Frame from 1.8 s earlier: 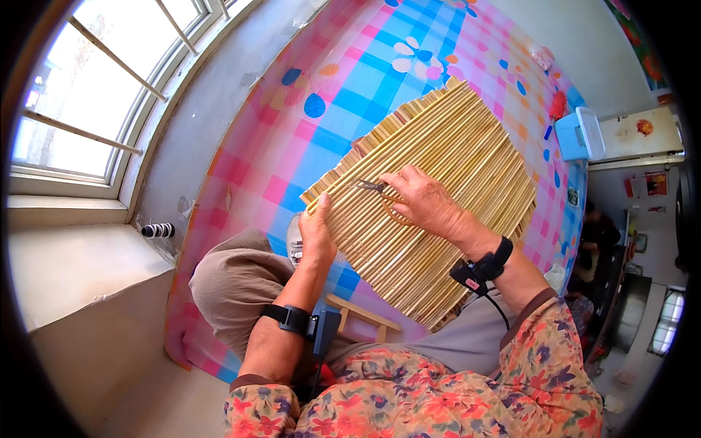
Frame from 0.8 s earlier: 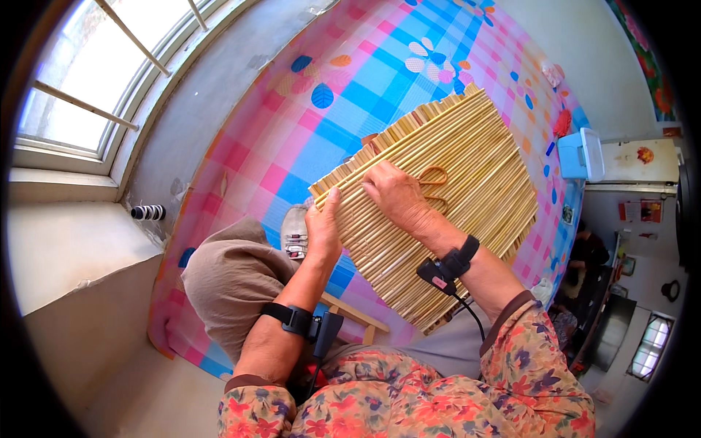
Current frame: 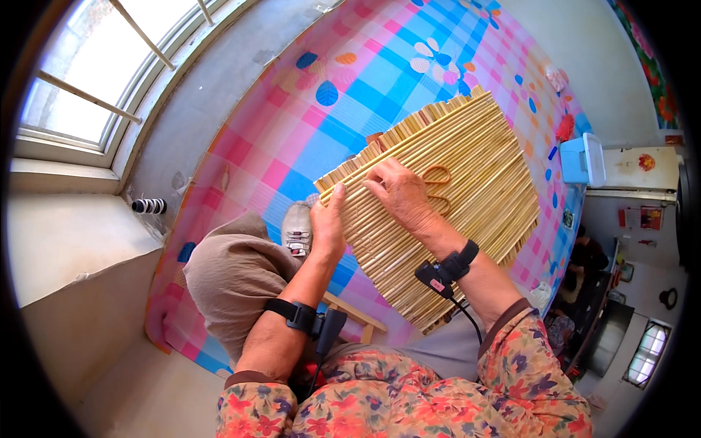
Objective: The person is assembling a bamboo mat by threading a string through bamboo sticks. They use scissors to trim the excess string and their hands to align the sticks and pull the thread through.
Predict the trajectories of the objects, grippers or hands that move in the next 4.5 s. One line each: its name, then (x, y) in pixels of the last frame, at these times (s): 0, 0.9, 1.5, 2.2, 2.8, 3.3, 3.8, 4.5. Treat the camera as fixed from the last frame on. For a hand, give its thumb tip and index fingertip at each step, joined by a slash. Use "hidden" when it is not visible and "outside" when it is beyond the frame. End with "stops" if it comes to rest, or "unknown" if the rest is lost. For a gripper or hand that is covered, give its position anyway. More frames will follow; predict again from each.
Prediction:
scissors with orange loop handles: (425, 188) (425, 188) (425, 188) (425, 183) (398, 193) (389, 179) (392, 182) (385, 187)
left hand: (339, 184)/(345, 182) (334, 190)/(318, 165) (347, 171)/(344, 169) (351, 173)/(347, 173) (352, 170)/(348, 171) (346, 179)/(345, 175) (345, 157)/(342, 162) (335, 183)/(340, 177)
right hand: (366, 183)/(374, 178) (442, 177)/(441, 178) (484, 187)/(488, 164) (430, 200)/(423, 174) (392, 203)/(392, 183) (391, 186)/(394, 181) (391, 190)/(394, 181) (383, 197)/(384, 173)

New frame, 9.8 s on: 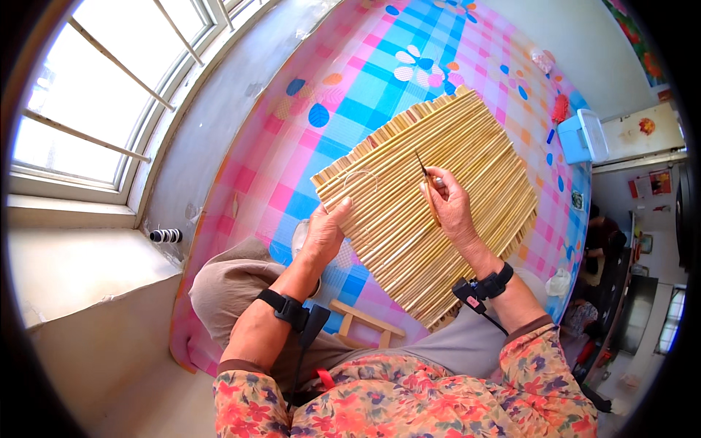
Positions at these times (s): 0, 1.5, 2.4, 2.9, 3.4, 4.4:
bamboo stick mat: (434, 199) (457, 296) (444, 283) (444, 284) (445, 280) (447, 278)
scissors with orange loop handles: (429, 184) (504, 329) (430, 363) (424, 357) (419, 360) (461, 350)
left hand: (348, 199)/(349, 188) (398, 366)/(423, 360) (364, 341)/(388, 329) (366, 338)/(388, 325) (364, 331)/(386, 320) (357, 329)/(384, 319)
right hand: (422, 185)/(426, 172) (510, 324)/(503, 323) (430, 373)/(438, 355) (421, 368)/(431, 348) (419, 368)/(423, 353) (452, 358)/(464, 339)

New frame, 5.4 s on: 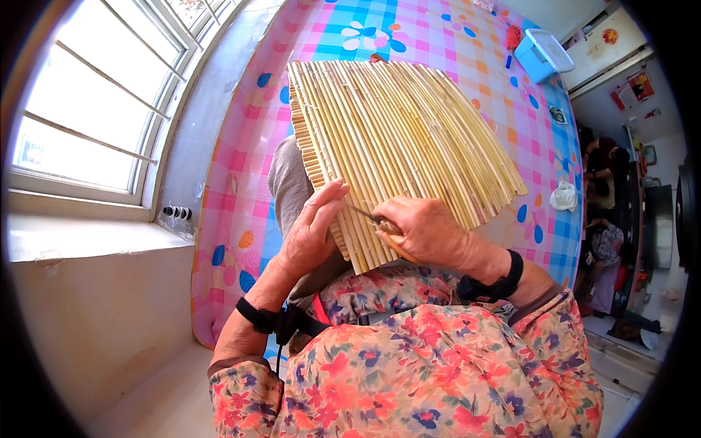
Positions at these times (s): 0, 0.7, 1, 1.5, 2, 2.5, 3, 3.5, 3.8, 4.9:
bamboo stick mat: (394, 150) (390, 154) (391, 150) (396, 145) (408, 146) (482, 104) (393, 78) (350, 126) stops
scissors with orange loop handles: (381, 222) (500, 177) (445, 234) (411, 228) (503, 238) (560, 182) (451, 146) (332, 137) (315, 133) (307, 138)
left hand: (333, 223)/(343, 202) (346, 220)/(362, 203) (357, 215)/(373, 199) (374, 221)/(388, 202) (380, 216)/(395, 201) (420, 137)/(421, 102) (273, 99)/(293, 83) (262, 136)/(280, 128) (263, 133)/(281, 125) (254, 134)/(276, 125)
right hand: (383, 229)/(387, 214) (482, 176)/(473, 174) (430, 243)/(433, 222) (402, 233)/(404, 226) (497, 225)/(498, 223) (560, 169)/(560, 153) (426, 166)/(440, 130) (342, 155)/(331, 117) (329, 147)/(315, 117) (314, 150)/(307, 126)

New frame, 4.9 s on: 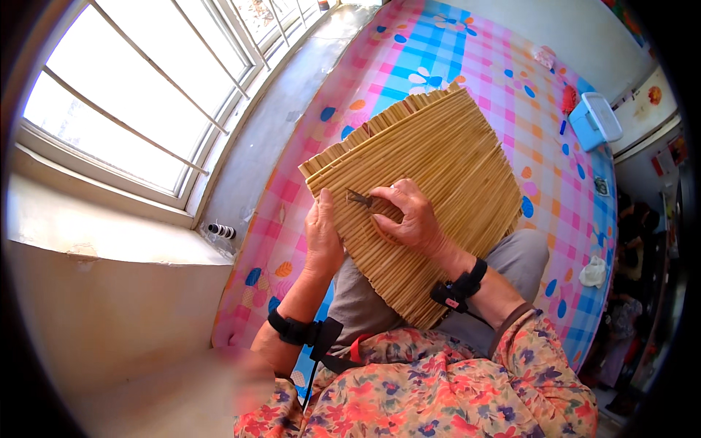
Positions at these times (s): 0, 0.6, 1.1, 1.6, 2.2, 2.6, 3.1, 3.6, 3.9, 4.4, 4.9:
bamboo stick mat: (418, 195) (421, 193) (423, 196) (429, 195) (431, 198) (428, 200) (428, 200) (425, 198) (432, 193) (585, 219) (487, 254)
scissors with orange loop handles: (373, 204) (367, 196) (378, 206) (380, 204) (378, 181) (376, 178) (380, 178) (392, 177) (433, 178) hidden hidden
thin white string: hidden hidden hidden hidden (356, 219) (379, 237) (383, 264) (383, 264) (383, 264) hidden hidden
left hand: (322, 190)/(343, 183) (326, 191)/(338, 187) (328, 197)/(324, 191) (364, 217)/(356, 202) (352, 196)/(356, 196) (361, 244)/(369, 242) (286, 236)/(288, 235) (350, 207)/(356, 196) (360, 204)/(364, 190) (496, 260)/(518, 218) (439, 315)/(463, 303)
right hand: (377, 217)/(375, 193) (370, 209)/(372, 185) (379, 223)/(382, 197) (385, 218)/(387, 192) (375, 192)/(382, 171) (376, 190)/(383, 170) (376, 191)/(382, 170) (390, 184)/(392, 166) (429, 175)/(431, 161) (585, 185)/(567, 171) (538, 267)/(525, 262)

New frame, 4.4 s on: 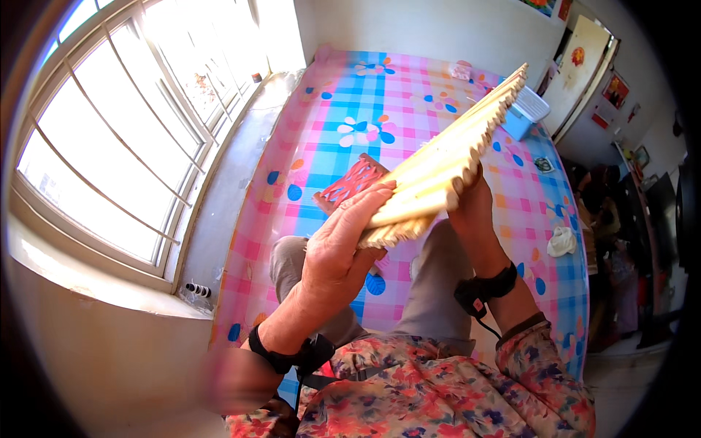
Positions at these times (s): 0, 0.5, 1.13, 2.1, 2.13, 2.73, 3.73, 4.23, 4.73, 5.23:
bamboo stick mat: (444, 173) (406, 246) (387, 254) (381, 252) (381, 252) (380, 252) (391, 250) (400, 250) (403, 248) (405, 245)
scissors with orange loop handles: hidden hidden (491, 256) (386, 302) (385, 301) (386, 303) (432, 274) (496, 281) (491, 280) (481, 285)
left hand: (378, 231)/(377, 193) (381, 309)/(397, 291) (344, 320)/(354, 304) (353, 329)/(346, 309) (353, 329)/(346, 309) (354, 328)/(347, 308) (351, 319)/(362, 309) (356, 313)/(355, 310) (359, 305)/(355, 303) (357, 300)/(358, 297)
right hand: (475, 157)/(457, 154) (478, 250)/(464, 250) (478, 261)/(481, 246) (398, 310)/(388, 292) (399, 310)/(388, 292) (397, 310)/(386, 294) (434, 286)/(430, 267) (494, 274)/(491, 267) (476, 274)/(479, 264) (468, 276)/(473, 266)

